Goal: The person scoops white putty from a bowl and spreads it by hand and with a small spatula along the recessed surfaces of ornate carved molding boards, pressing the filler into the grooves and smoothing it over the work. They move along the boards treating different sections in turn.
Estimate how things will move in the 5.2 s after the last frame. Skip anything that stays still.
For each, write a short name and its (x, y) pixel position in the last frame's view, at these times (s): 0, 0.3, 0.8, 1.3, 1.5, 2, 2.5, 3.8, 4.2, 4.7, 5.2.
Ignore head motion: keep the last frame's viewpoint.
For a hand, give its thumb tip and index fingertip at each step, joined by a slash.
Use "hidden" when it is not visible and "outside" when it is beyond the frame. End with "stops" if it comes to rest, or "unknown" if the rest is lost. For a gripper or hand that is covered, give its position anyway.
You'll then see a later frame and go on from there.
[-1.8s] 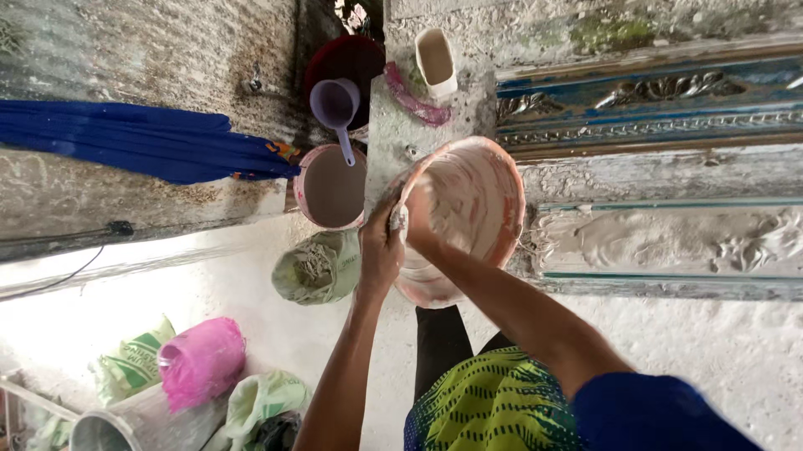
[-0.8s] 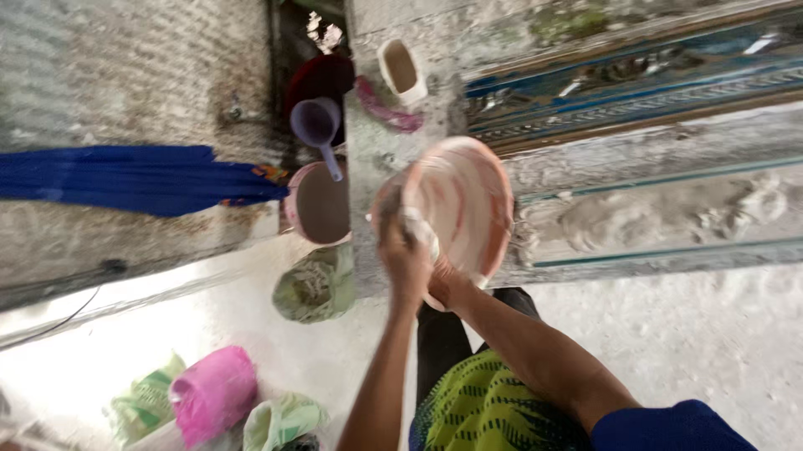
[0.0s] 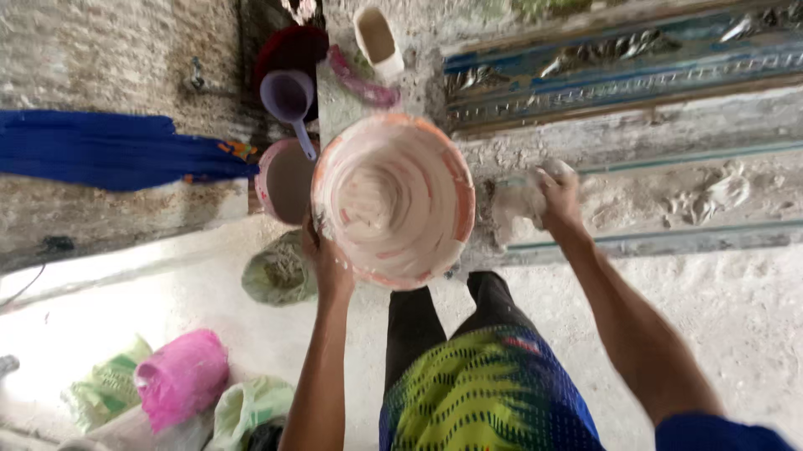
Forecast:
orange plastic putty bucket: (391, 200) (399, 194) (416, 201) (421, 205) (424, 204) (427, 204) (429, 190) (400, 205) (416, 202) (423, 204) (443, 208)
left hand: (321, 213)/(318, 197) (336, 209)/(331, 189) (353, 201)/(353, 178) (374, 199)/(371, 174) (371, 199)/(370, 172) (393, 205)/(396, 177) (384, 178)/(380, 160) (331, 199)/(337, 179) (353, 218)/(351, 192) (378, 210)/(382, 179) (388, 223)/(388, 192)
right hand: (535, 167)/(532, 173) (477, 193)/(479, 173) (352, 231)/(340, 205) (396, 231)/(378, 213) (387, 237)/(368, 222) (409, 216)/(396, 196) (376, 241)/(370, 224) (356, 275)/(365, 264) (343, 209)/(352, 205) (422, 239)/(422, 226) (391, 224)/(382, 214)

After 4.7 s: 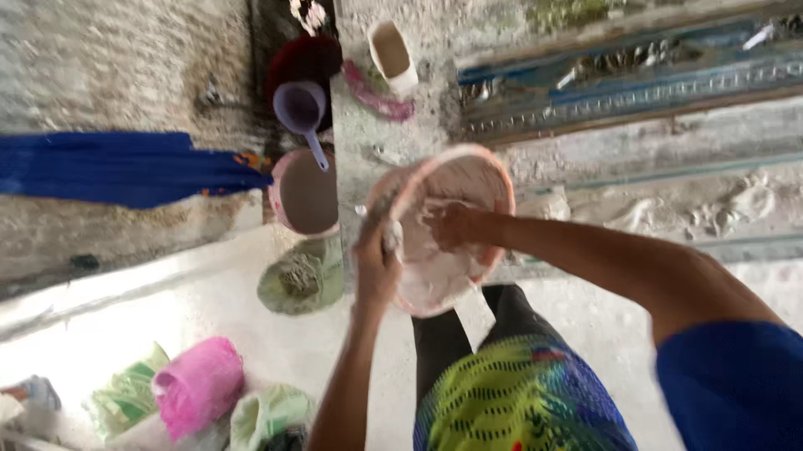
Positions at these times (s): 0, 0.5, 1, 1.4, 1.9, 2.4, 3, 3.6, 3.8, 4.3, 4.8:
orange plastic putty bucket: (445, 228) (466, 232) (466, 233) (364, 220) (377, 234) (377, 234) (377, 234) (377, 234) (377, 234) (377, 234) hidden
flat metal scraper blade: hidden hidden hidden (458, 274) (458, 274) (463, 269) (512, 235) (510, 213) (512, 212) (570, 204) (678, 190)
left hand: (394, 226)/(398, 196) (405, 239)/(404, 209) (398, 235)/(394, 208) (303, 244)/(302, 225) (329, 278)/(340, 266) (462, 251)/(463, 271) (508, 262)/(495, 247) (526, 258)/(505, 239) (525, 254)/(502, 237) (569, 243)/(547, 232) (631, 229)/(611, 221)
right hand: (436, 251)/(436, 238) (406, 239)/(397, 228) (423, 252)/(423, 233) (506, 219)/(519, 187) (566, 199)/(562, 185) (539, 233)/(525, 204) (502, 174)/(502, 167) (510, 162)/(500, 149) (518, 162)/(524, 152) (551, 153)/(558, 141) (608, 142)/(621, 132)

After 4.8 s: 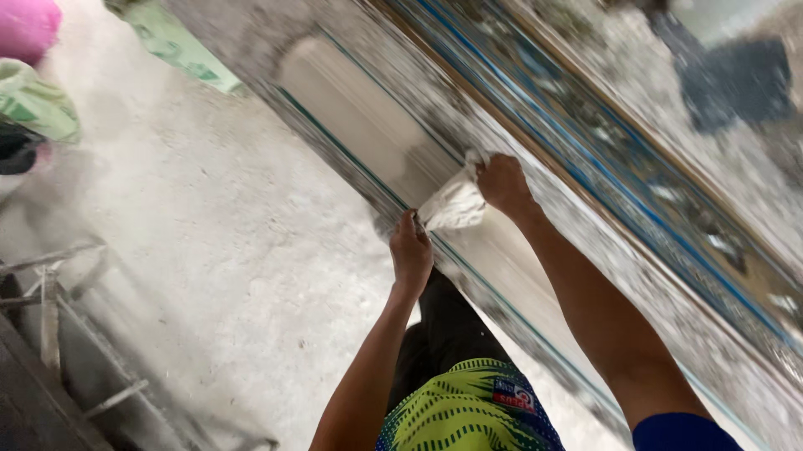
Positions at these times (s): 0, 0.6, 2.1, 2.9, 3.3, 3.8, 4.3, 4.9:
flat metal scraper blade: (448, 194) (574, 327) outside outside outside outside (503, 285) (488, 323)
left hand: (420, 229)/(415, 210) (506, 332)/(503, 316) outside outside outside (505, 407)/(503, 388) (468, 275)/(470, 261) (415, 291)/(420, 275)
right hand: (473, 165)/(489, 172) (553, 265)/(565, 265) outside outside outside (535, 265)/(548, 254) (492, 210)/(496, 201) (630, 329)/(632, 317)

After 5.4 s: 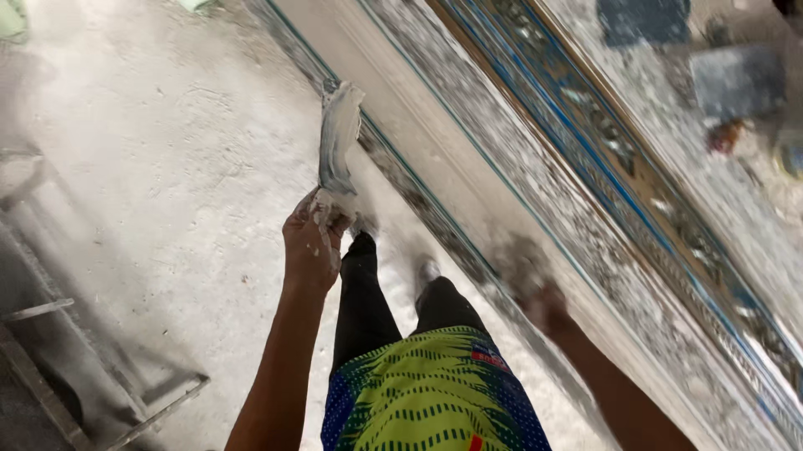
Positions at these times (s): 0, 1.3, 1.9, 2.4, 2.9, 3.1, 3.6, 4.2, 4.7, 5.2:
flat metal scraper blade: (339, 140) (280, 40) (284, 26) (278, 33) outside (337, 6) (364, 38) (358, 39) (391, 97) (432, 150)
left hand: (323, 197)/(331, 186) (262, 93)/(268, 79) (268, 89)/(274, 67) (262, 92)/(266, 73) (288, 51)/(284, 33) (308, 53)/(307, 28) (315, 69)/(313, 41) (318, 74)/(319, 51) (350, 116)/(353, 101) (396, 176)/(396, 156)
right hand: (536, 275)/(521, 260) outside (368, 76)/(380, 79) (340, 55)/(338, 58) outside/(404, 1) outside (410, 23)/(415, 28) (408, 23)/(416, 23) (434, 85)/(450, 91) (468, 131)/(480, 139)

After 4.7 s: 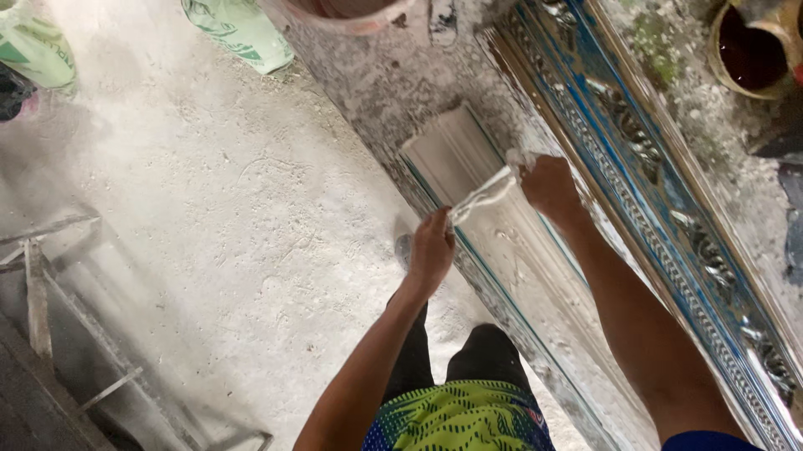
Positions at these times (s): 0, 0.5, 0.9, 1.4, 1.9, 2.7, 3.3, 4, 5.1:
flat metal scraper blade: (482, 194) (520, 251) (546, 303) (607, 363) (655, 433) outside outside outside outside
left hand: (446, 223)/(450, 208) (487, 285)/(489, 266) (521, 331)/(521, 319) (576, 390)/(579, 380) outside/(629, 448) outside outside outside outside
right hand: (522, 176)/(537, 183) (553, 227)/(562, 234) (574, 277)/(585, 284) (637, 335)/(645, 341) (686, 411)/(690, 420) outside outside outside (721, 427)/(670, 402)

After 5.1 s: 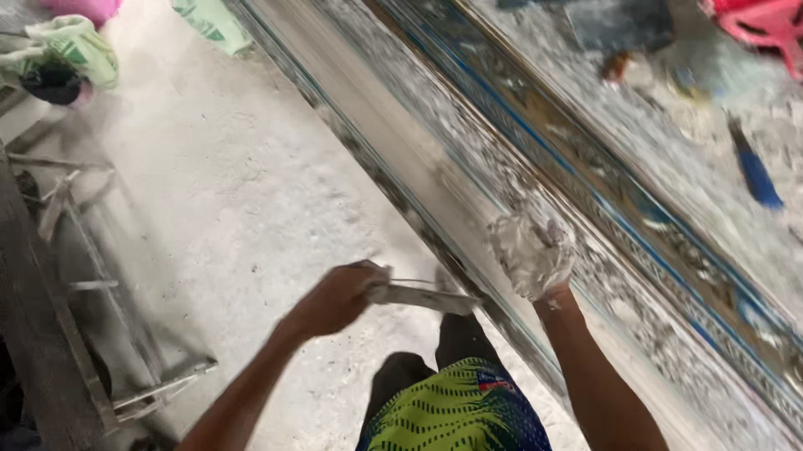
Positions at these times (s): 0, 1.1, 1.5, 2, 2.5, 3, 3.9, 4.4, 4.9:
flat metal scraper blade: (422, 297) (216, 81) (233, 90) (257, 64) (327, 62) (345, 86) (438, 175) (498, 262) (586, 341)
left hand: (379, 287)/(388, 281) (186, 70)/(190, 74) (219, 73)/(220, 76) (220, 64)/(230, 69) (300, 93)/(302, 73) (307, 103)/(310, 83) (402, 197)/(405, 182) (463, 295)/(464, 273) (552, 381)/(553, 359)
right hand: (568, 225)/(518, 213) (370, 34)/(367, 42) (372, 31)/(362, 41) (381, 46)/(389, 44) (377, 57)/(384, 64) (385, 79)/(401, 83) (469, 159)/(483, 168) (528, 249)/(543, 254) (607, 317)/(614, 322)

